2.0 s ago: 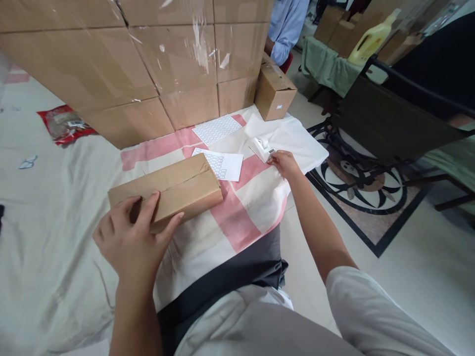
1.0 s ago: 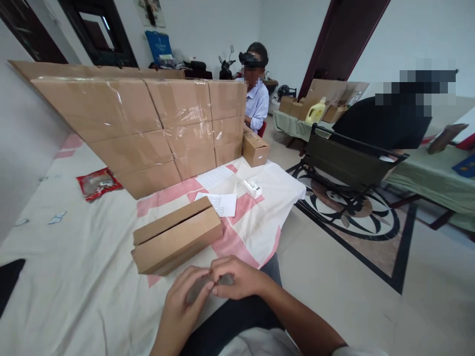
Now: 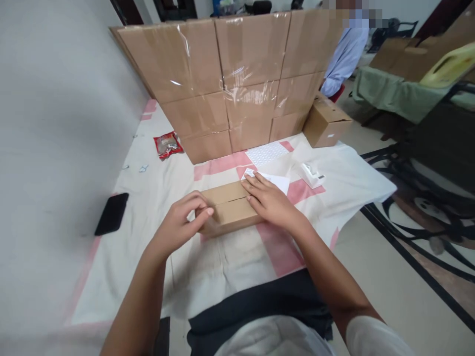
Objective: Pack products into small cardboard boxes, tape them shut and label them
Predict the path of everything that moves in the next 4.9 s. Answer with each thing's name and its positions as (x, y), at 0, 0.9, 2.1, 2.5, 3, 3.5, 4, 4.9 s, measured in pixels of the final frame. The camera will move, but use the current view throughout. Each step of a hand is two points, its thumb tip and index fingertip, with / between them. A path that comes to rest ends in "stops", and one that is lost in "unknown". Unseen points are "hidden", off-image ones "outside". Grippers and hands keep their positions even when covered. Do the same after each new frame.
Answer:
long brown cardboard box: (230, 208) (230, 204) (230, 205) (229, 206) (231, 199) (207, 190) stops
white sheet of label stickers: (273, 182) (273, 182) (273, 182) (273, 182) (269, 185) (253, 172) (261, 166) (267, 176)
strip of clear tape: (226, 201) (231, 199) (228, 196) (229, 198) (204, 186) stops
left hand: (210, 208)/(202, 221) (223, 197)/(217, 192) (217, 188)/(217, 192) (225, 206)/(219, 193) (216, 194)/(214, 189) (241, 196)/(240, 198) (267, 182)/(260, 176) (266, 175)/(266, 178)
right hand: (248, 197)/(240, 183) (248, 199)/(241, 182) (248, 197)/(241, 183) (248, 197)/(241, 183) (271, 181)/(269, 173) (267, 166)/(266, 166) (267, 163)/(270, 164) (265, 174)/(272, 178)

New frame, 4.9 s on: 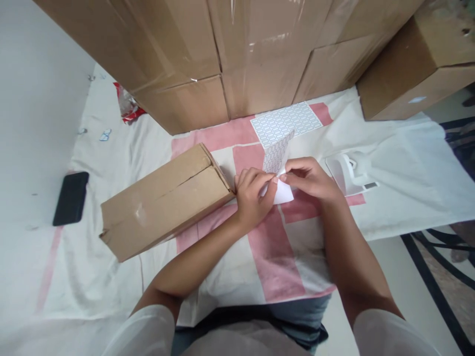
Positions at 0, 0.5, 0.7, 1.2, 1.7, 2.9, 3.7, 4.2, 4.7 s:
long brown cardboard box: (167, 202) (167, 202) (167, 202) (187, 196) (187, 200) (180, 216) (304, 335) (469, 151) (426, 82)
white sheet of label stickers: (278, 168) (280, 146) stops
small white label sticker: (279, 177) (267, 176) (284, 163) (232, 182) (229, 193) (236, 210) hidden hidden hidden
left hand: (276, 177)/(275, 181) (265, 172)/(267, 179) (279, 184)/(274, 180) (187, 229)/(170, 177) (181, 228)/(174, 182) (183, 245)/(180, 199) outside/(320, 351) (224, 247)/(230, 239) (208, 257)/(217, 250)
right hand: (275, 181)/(286, 185) (281, 167)/(279, 156) (280, 162)/(285, 171) (241, 182)/(234, 183) (238, 191)/(233, 195) (234, 234)/(230, 232) (325, 348)/(432, 321) (407, 188)/outside (386, 136)/(404, 132)

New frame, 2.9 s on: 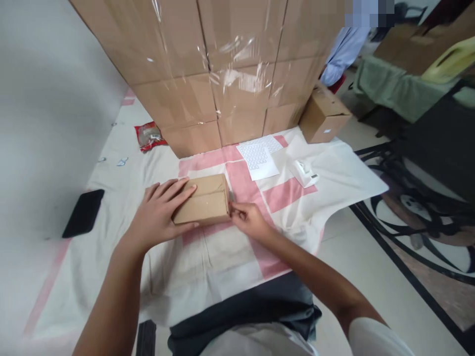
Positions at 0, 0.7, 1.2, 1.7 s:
long brown cardboard box: (194, 201) (283, 251) (350, 151) (320, 122)
left hand: (197, 222)/(195, 188) (270, 265)/(285, 239) (224, 233)/(229, 227) (212, 240)/(220, 234)
right hand: (232, 215)/(229, 216) (305, 281)/(345, 229) (335, 176)/(394, 170) (314, 148)/(323, 146)

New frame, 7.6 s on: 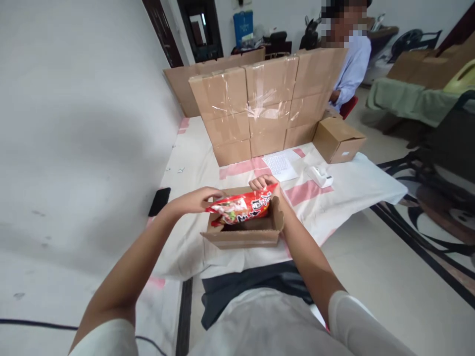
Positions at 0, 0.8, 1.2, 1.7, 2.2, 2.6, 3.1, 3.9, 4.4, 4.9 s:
long brown cardboard box: (243, 222) (240, 215) (244, 215) (248, 213) (247, 213) (248, 214) (248, 214) (249, 212) (250, 212) (253, 209)
red snack bag: (243, 206) (243, 223) hidden hidden hidden hidden hidden hidden hidden hidden
strip of clear tape: hidden hidden hidden hidden hidden hidden hidden (327, 184) (316, 191) (272, 217)
left hand: (223, 208)/(223, 206) (221, 209)/(208, 187) (203, 220)/(221, 210) (238, 232)/(241, 211) (237, 231)/(241, 210) (238, 230)/(241, 211) (238, 230)/(241, 211) (240, 229)/(242, 209) (241, 227)/(241, 208) (277, 225)/(276, 213)
right hand: (262, 175)/(269, 187) (266, 212)/(267, 191) (265, 219)/(269, 194) (321, 173)/(318, 172) (325, 179)/(328, 175) (325, 172)/(331, 173) (327, 177)/(332, 187) (325, 178)/(335, 187) (325, 182)/(322, 195) (290, 232)/(287, 238)

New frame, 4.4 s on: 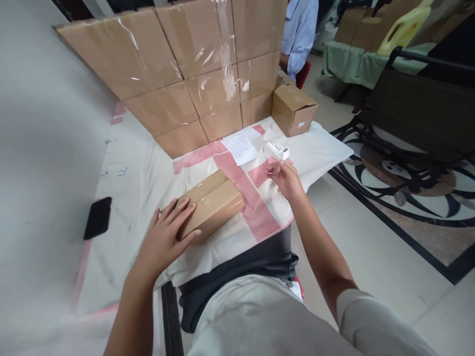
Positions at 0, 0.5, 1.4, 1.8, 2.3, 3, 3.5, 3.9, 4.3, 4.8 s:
long brown cardboard box: (206, 208) (190, 212) (199, 206) (200, 205) (199, 204) (199, 205) (199, 198) (178, 177) (164, 172) (164, 172)
white sheet of label stickers: (240, 148) (240, 148) (240, 148) (240, 148) (240, 148) (240, 148) (239, 148) (240, 146) (229, 135) (231, 139)
strip of clear tape: (276, 168) (224, 214) (196, 205) (200, 205) (198, 201) (196, 201) (204, 196) (190, 189) (172, 179) (172, 179)
left hand: (196, 228)/(195, 206) (223, 225)/(220, 211) (178, 217)/(174, 226) (184, 210)/(173, 213) (185, 203)/(185, 202) (182, 200)/(183, 202) (206, 217)/(197, 192) (190, 190)/(192, 174) (260, 164)/(264, 159) (250, 161)/(246, 154)
right hand: (279, 159)/(280, 173) (232, 234)/(236, 238) (212, 197)/(203, 188) (212, 198)/(203, 188) (210, 197)/(202, 188) (211, 197)/(205, 189) (242, 154)/(253, 136) (241, 152)/(250, 132) (234, 142)/(238, 122) (238, 139)/(235, 137)

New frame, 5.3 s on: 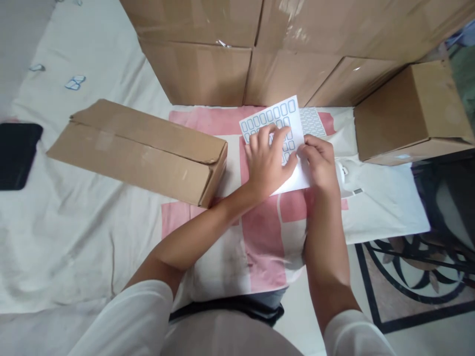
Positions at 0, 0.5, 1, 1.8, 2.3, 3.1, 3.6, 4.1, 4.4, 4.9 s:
long brown cardboard box: (142, 152) (142, 152) (142, 152) (142, 152) (142, 152) (156, 165) (162, 164) (162, 160) (160, 160) (159, 157)
white sheet of label stickers: (277, 143) (273, 149) (286, 145) (280, 145) (287, 147) (290, 164) stops
small white label sticker: hidden hidden hidden hidden (295, 148) (228, 177) (226, 171) (225, 169) stops
left hand: (296, 152)/(292, 135) (293, 156)/(292, 137) (298, 155)/(292, 147) (289, 147)/(288, 153) (294, 148)/(292, 150) (169, 198)/(124, 127) (173, 199)/(111, 134) (172, 190)/(111, 127) (175, 188)/(119, 127) (178, 190)/(135, 129)
right hand: (297, 146)/(303, 158) (293, 151)/(302, 162) (298, 146)/(306, 119) (297, 149)/(312, 118) (299, 147)/(299, 146) (228, 180)/(224, 176) (225, 180)/(220, 176) (222, 198)/(219, 201) (226, 193)/(219, 181) (224, 192)/(219, 168)

